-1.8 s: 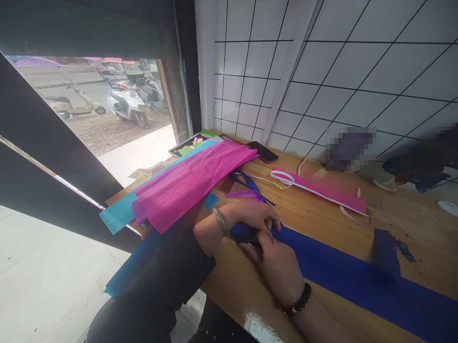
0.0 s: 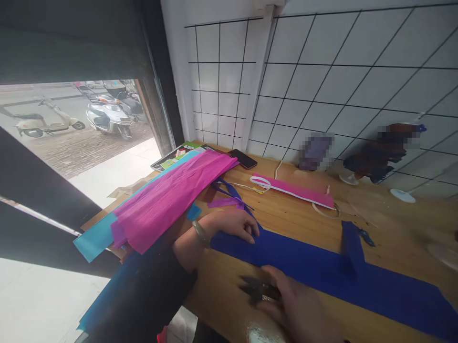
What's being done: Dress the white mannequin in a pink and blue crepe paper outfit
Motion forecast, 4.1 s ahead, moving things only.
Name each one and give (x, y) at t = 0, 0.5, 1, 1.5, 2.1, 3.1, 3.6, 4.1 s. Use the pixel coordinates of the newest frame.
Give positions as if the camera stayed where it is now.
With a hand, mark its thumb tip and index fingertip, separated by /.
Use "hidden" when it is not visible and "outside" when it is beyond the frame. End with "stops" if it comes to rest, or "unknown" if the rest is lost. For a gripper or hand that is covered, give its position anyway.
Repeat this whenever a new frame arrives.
yellow and black snips: (260, 290) (329, 315) (405, 342) outside stops
narrow dark blue crepe paper strip: (351, 250) (351, 250) (351, 250) (355, 249) (349, 287) (314, 262) (329, 264) (329, 264)
left hand: (255, 245)/(258, 238) (259, 239)/(252, 238) (271, 246)/(255, 236) (266, 247)/(255, 234) (268, 248)/(255, 233) (268, 251)/(256, 239) stops

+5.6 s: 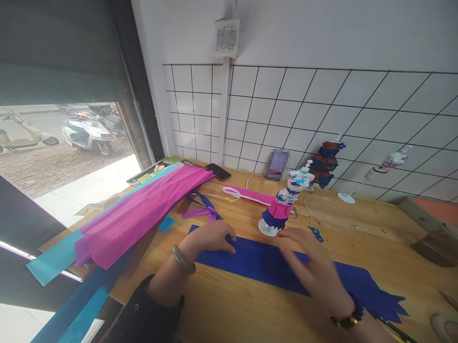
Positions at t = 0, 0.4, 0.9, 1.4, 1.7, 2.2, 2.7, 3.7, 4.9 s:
narrow dark blue crepe paper strip: (261, 253) (258, 252) (275, 236) (289, 207) (287, 207) (287, 208) (283, 204) (287, 208) (288, 207)
left hand: (235, 255)/(231, 251) (246, 256)/(246, 252) (274, 237)/(273, 235) (288, 201)/(280, 199) (283, 202)/(272, 201) (279, 202)/(282, 192) (280, 200)/(283, 193) (278, 194)/(280, 193) (286, 203)/(283, 192)
right hand: (282, 245)/(278, 232) (271, 259)/(275, 271) (287, 240)/(286, 247) (308, 206)/(308, 217) (307, 205)/(307, 210) (299, 206)/(295, 195) (296, 205)/(293, 195) stops

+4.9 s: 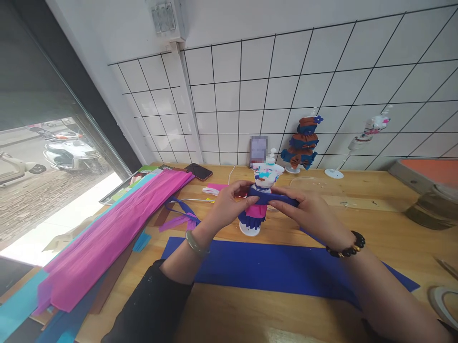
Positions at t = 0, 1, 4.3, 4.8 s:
narrow dark blue crepe paper strip: (270, 198) (272, 204) (276, 231) (280, 222)
white mannequin with pink and blue skirt: (259, 196) (258, 206) (270, 227) (269, 216)
left hand: (259, 199)/(257, 186) (253, 202)/(257, 178) (260, 226)/(278, 195) (262, 217)/(272, 189)
right hand: (272, 201)/(266, 190) (278, 204)/(285, 206) (281, 224)/(303, 240) (278, 213)/(284, 219)

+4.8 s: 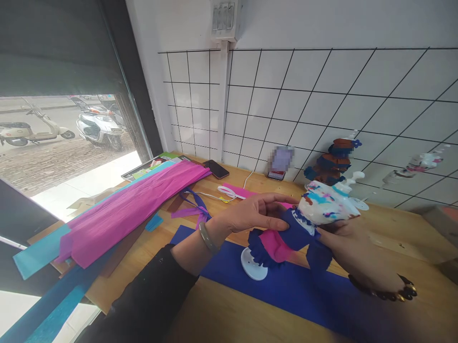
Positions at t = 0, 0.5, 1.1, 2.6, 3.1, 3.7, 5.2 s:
narrow dark blue crepe paper strip: (303, 238) (304, 226) (300, 216) (260, 219) (257, 222) (281, 221) (286, 221)
white mannequin with pink and blue skirt: (296, 229) (297, 218) (289, 210) (255, 211) (251, 209) (261, 204) (274, 206)
left hand: (289, 228)/(301, 203) (292, 222)/(299, 200) (286, 213)/(287, 186) (254, 207)/(259, 201) (250, 205)/(256, 205) (256, 199)/(259, 187) (274, 206)/(277, 188)

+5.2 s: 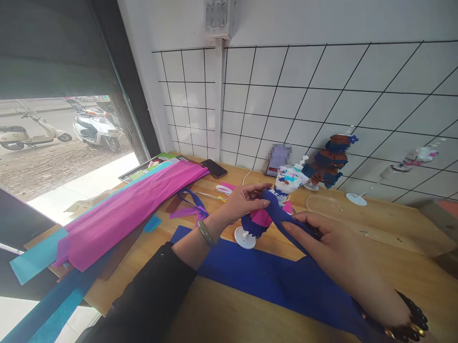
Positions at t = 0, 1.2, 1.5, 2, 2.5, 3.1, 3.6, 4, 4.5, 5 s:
narrow dark blue crepe paper strip: (283, 219) (292, 230) (292, 230) (293, 230) (293, 226) (293, 223) (292, 223) (292, 227) (292, 229) (297, 225)
white mannequin with pink and blue skirt: (272, 204) (280, 212) (279, 212) (280, 212) (280, 211) (282, 208) (281, 208) (279, 209) (279, 210) (286, 206)
left hand: (271, 204)/(274, 186) (276, 200)/(287, 196) (276, 202)/(280, 204) (274, 206)/(276, 205) (272, 203)/(271, 204) (267, 201)/(268, 196) (269, 199)/(270, 192) (274, 197)/(273, 190) (277, 198)/(272, 194) (280, 201)/(282, 193)
right hand: (285, 222)/(284, 230) (294, 214)/(287, 208) (295, 213)/(288, 210) (297, 213)/(289, 213) (297, 211)/(291, 211) (298, 207)/(293, 209) (297, 206)/(290, 203) (295, 207)/(286, 202) (294, 208)/(287, 206) (300, 202)/(296, 205)

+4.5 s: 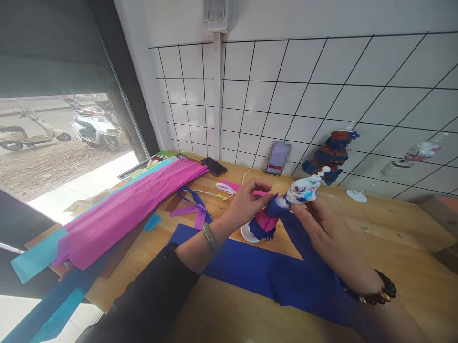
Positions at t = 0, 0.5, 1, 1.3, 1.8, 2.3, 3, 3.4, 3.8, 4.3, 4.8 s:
narrow dark blue crepe paper strip: (292, 226) (297, 222) (298, 222) (298, 222) (295, 224) (295, 222) (298, 220) (296, 217) (296, 217) (297, 218) (295, 214)
left hand: (277, 195)/(272, 191) (280, 198)/(282, 190) (288, 214)/(286, 189) (288, 212)/(286, 190) (279, 199)/(277, 184) (274, 197)/(270, 185) (283, 206)/(279, 190) (284, 205)/(280, 189) (281, 205)/(280, 191) (282, 207)/(281, 192) (285, 217)/(281, 183)
right hand: (294, 204)/(287, 203) (300, 199)/(296, 201) (301, 198)/(297, 202) (301, 199)/(296, 202) (303, 197)/(306, 182) (296, 202)/(290, 201) (288, 207)/(290, 216) (288, 208)/(291, 219) (287, 208)/(293, 221) (287, 208)/(295, 223) (289, 208)/(297, 223)

